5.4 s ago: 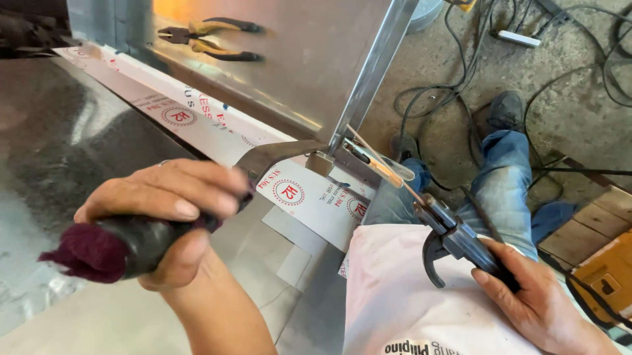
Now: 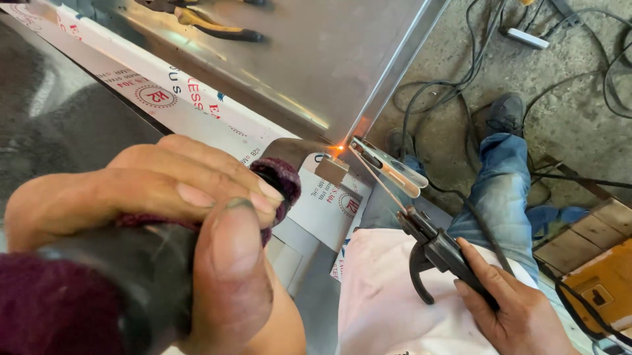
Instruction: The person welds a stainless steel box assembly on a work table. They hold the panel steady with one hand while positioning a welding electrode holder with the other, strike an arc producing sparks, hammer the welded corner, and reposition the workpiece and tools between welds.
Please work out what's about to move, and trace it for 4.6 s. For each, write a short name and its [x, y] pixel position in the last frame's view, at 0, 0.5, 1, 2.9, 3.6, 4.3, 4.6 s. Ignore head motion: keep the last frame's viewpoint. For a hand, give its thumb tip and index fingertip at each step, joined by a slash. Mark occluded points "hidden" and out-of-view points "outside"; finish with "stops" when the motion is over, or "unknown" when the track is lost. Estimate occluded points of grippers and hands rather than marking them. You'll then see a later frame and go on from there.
black welding electrode holder: [444, 254] [467, 246] [578, 227] outside outside outside outside
flat steel bar with purple wrapped handle: hidden [270, 161] [218, 133] outside stops
stainless steel box assembly: [296, 59] [296, 59] [296, 59] [296, 59] outside outside outside
right hand: [458, 289]/[463, 238] [485, 285]/[495, 238] [595, 277]/[623, 223] outside outside [236, 92]/[220, 60] [238, 90]/[218, 63]

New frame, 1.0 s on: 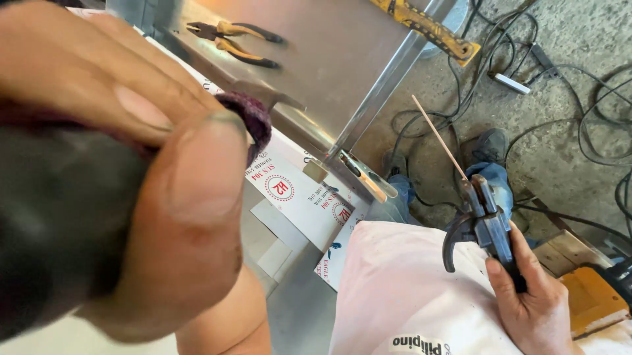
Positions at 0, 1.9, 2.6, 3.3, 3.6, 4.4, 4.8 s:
black welding electrode holder: [491, 229] outside [306, 4] [316, 14] stops
flat steel bar with purple wrapped handle: [237, 123] outside stops
stainless steel box assembly: [306, 59] [306, 59] [256, 18] [260, 16] [266, 18] outside outside
left hand: [252, 132]/[213, 127] [212, 122]/[226, 128] [201, 95]/[234, 73] [201, 96]/[231, 75] [216, 101]/[244, 82] [220, 83]/[237, 77] [218, 88]/[239, 76]
right hand: [492, 263]/[515, 226] outside [305, 41]/[303, 12] [253, 101]/[244, 76] [255, 100]/[243, 78] [243, 125]/[241, 93] [241, 120]/[248, 95]

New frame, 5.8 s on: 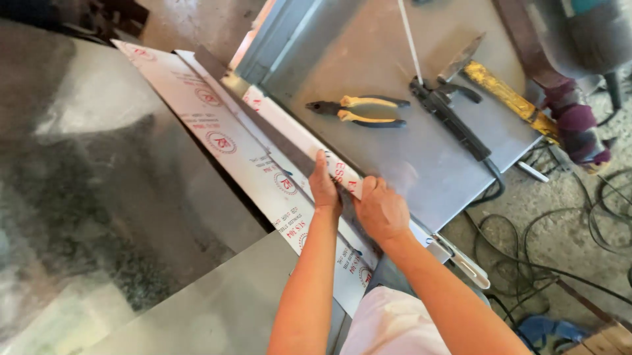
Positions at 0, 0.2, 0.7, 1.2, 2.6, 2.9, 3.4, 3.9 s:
stainless steel box assembly: [405, 89] [402, 85] [396, 78] [387, 99] [384, 97] [385, 94] [373, 80] [383, 68]
left hand: [315, 156]/[331, 155] [318, 153]/[332, 159] [296, 142]/[311, 144] [307, 141]/[326, 143] [324, 145]/[337, 154] [319, 143]/[330, 152] [289, 96]/[287, 79] [289, 92]/[290, 90]
right hand: [354, 198]/[370, 190] [350, 194]/[368, 189] [352, 171]/[366, 170] [341, 155]/[364, 149] [342, 150]/[365, 149] [342, 152]/[366, 148] [396, 184]/[414, 180] [408, 215]/[429, 203]

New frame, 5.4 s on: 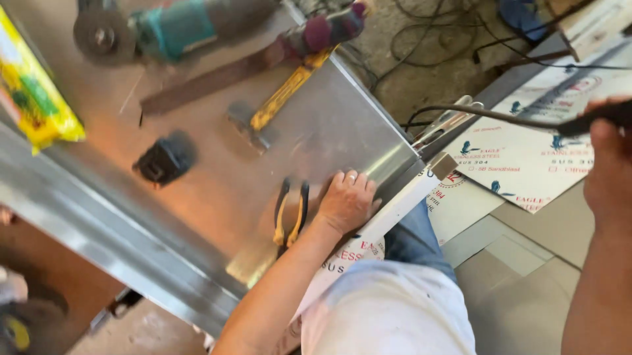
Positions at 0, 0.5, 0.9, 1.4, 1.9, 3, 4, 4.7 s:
black welding electrode holder: [607, 116] [573, 81] [523, 234] [448, 313] [433, 329] outside outside outside
yellow-handled hammer: [283, 92] [283, 92] [283, 92] [283, 92] [283, 92] [287, 99] [305, 75] [288, 156]
stainless steel box assembly: [197, 138] [185, 123] [173, 122] [189, 123] [187, 120] [200, 103] stops
left hand: [378, 203]/[367, 190] [404, 178]/[405, 141] [408, 177]/[410, 141] [379, 184]/[398, 176] [378, 202]/[392, 181] [261, 158]/[267, 145] [273, 91]/[299, 83] [249, 156]/[257, 141]
right hand: [584, 120]/[597, 105] [555, 100]/[560, 97] [500, 249]/[504, 246] [423, 325]/[424, 318] [411, 346]/[404, 330] outside outside outside

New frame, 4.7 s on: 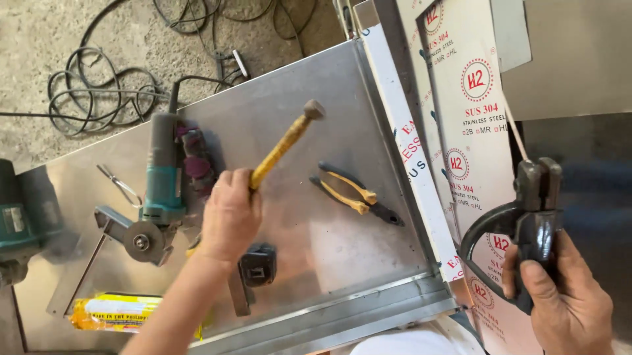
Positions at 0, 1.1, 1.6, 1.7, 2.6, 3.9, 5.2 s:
black welding electrode holder: [535, 229] [505, 220] [456, 192] [450, 177] [417, 129] [416, 112] [410, 107]
yellow-handled hammer: [274, 156] [322, 130] [324, 127] [325, 126] [322, 123] stops
left hand: [256, 186]/[248, 173] [324, 145]/[298, 143] [320, 137]/[293, 151] [320, 138]/[293, 151] [318, 137]/[290, 145] stops
right hand: [527, 263]/[529, 224] [497, 255]/[506, 211] [466, 232]/[479, 185] [459, 222]/[468, 175] [424, 167]/[433, 126] [423, 147]/[433, 110] [415, 141]/[428, 104]

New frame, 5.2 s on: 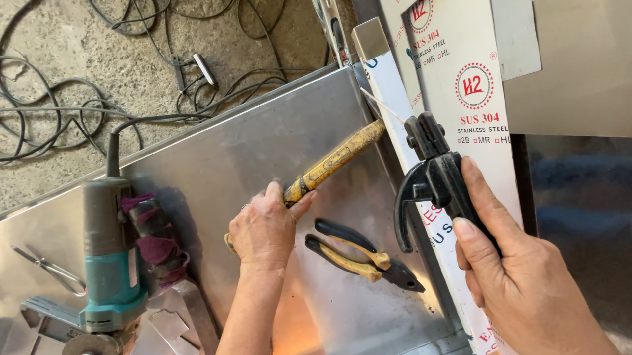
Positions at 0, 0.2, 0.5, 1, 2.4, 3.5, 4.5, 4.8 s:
black welding electrode holder: [446, 179] [445, 178] [444, 176] [445, 178] [457, 180] [510, 246] [472, 230] [460, 217]
yellow-handled hammer: [318, 173] [318, 173] [318, 173] [317, 174] [317, 172] [316, 175] [329, 197] [329, 196]
left hand: [313, 195]/[276, 206] [313, 195]/[276, 206] [313, 195]/[275, 206] [313, 195]/[275, 206] [312, 195]/[275, 204] [310, 199]/[273, 206] [325, 219]/[287, 228] [324, 219]/[287, 228]
right hand: [459, 231]/[469, 174] [455, 227]/[468, 173] [459, 228]/[468, 172] [459, 232]/[470, 174] [476, 241]/[482, 182] [529, 307]/[546, 246] [488, 287]/[495, 227] [475, 271]/[484, 215]

